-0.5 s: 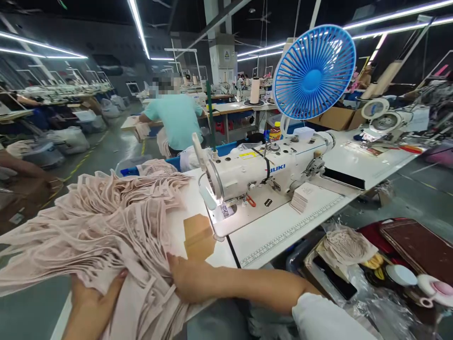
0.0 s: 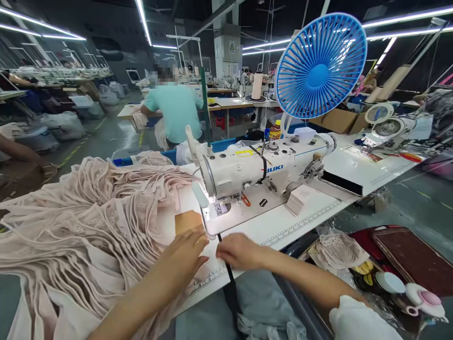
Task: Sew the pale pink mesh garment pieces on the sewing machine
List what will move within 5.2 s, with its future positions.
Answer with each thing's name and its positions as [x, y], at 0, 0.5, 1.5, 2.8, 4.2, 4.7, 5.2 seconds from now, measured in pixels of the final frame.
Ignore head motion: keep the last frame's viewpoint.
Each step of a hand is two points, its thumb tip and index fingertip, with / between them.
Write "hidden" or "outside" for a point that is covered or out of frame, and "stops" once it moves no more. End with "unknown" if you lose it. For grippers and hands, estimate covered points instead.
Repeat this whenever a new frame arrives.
left hand: [202, 251]/[209, 245] [218, 211]/[213, 211] unknown
right hand: [216, 256]/[218, 256] [225, 222]/[217, 222] [228, 218]/[219, 214] [231, 214]/[225, 212] [228, 218]/[218, 212] [228, 218]/[222, 213] [229, 218]/[222, 214]

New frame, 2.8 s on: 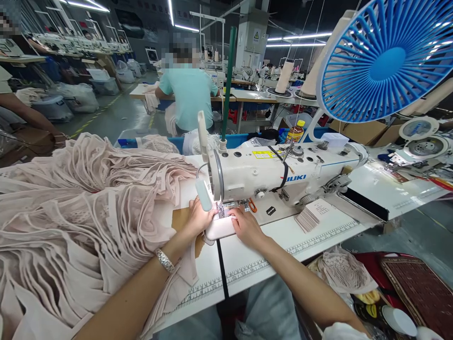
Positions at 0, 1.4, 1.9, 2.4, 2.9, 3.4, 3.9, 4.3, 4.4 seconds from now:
left hand: [213, 208]/[212, 210] [212, 205]/[209, 208] [215, 203]/[211, 209] [214, 202]/[210, 202] [210, 202]/[209, 205] [188, 195]/[191, 194] [189, 193]/[186, 189] [192, 193]/[188, 191] [192, 194]/[189, 192]
right hand: [234, 218]/[228, 214] [230, 221]/[220, 213] [230, 221]/[224, 215] [231, 222]/[224, 216] [231, 221]/[225, 216] [244, 215]/[240, 204] [249, 199]/[247, 198] [252, 206]/[251, 202] [255, 216]/[252, 213]

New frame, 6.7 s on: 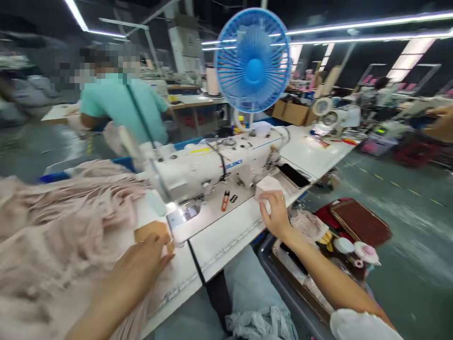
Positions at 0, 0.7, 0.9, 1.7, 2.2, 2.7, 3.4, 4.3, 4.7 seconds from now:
single pale pink mesh garment piece: hidden [117, 252] [141, 235] [157, 237] [151, 238] [166, 241] [159, 242] [166, 236] [167, 238]
orange thread snips: [225, 201] [225, 201] [225, 201] [225, 194] [234, 190] [237, 194] stops
small pale pink fabric label: hidden hidden hidden hidden hidden hidden [265, 183] [206, 214] [202, 217]
left hand: [164, 250]/[163, 249] [121, 294]/[127, 283] [125, 318]/outside [167, 246]/[173, 240] [170, 239]/[183, 226] [188, 239]/[197, 225] [182, 243]/[194, 228] [181, 241]/[192, 225] [186, 239]/[194, 225]
right hand: [262, 201]/[258, 198] [146, 275]/[147, 274] [183, 239]/[190, 240] [223, 210]/[219, 204] [234, 200]/[230, 201] [229, 214]/[223, 213] [265, 187]/[268, 183] [209, 208]/[208, 205] [210, 216]/[208, 220]

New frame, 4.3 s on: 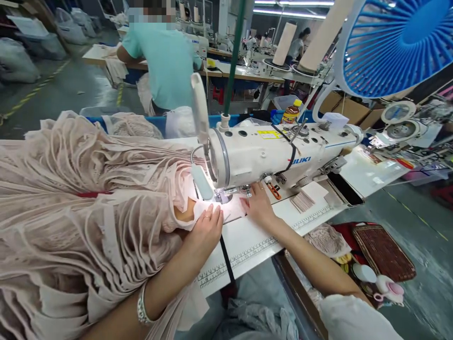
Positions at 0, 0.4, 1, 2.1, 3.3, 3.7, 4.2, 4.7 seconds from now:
small pale pink fabric label: [237, 203] [232, 206] [230, 207] [230, 208] [226, 207] stops
right hand: [242, 198]/[242, 194] [241, 207]/[239, 210] [244, 208]/[238, 212] [233, 204]/[234, 202] [229, 201]/[231, 208] [228, 201]/[231, 208] [228, 201]/[230, 209] [232, 212]/[223, 206]

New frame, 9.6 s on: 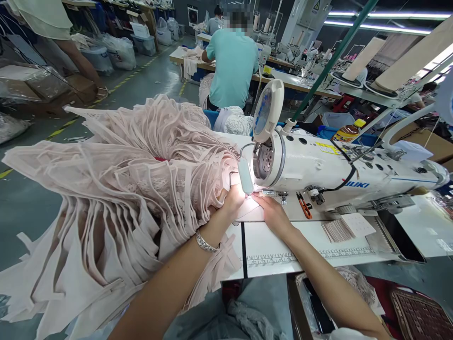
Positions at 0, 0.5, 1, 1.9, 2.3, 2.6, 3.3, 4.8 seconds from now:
single pale pink mesh garment piece: [225, 198] [219, 200] [222, 206] [222, 208] [222, 207] [222, 207] [222, 206] [221, 197]

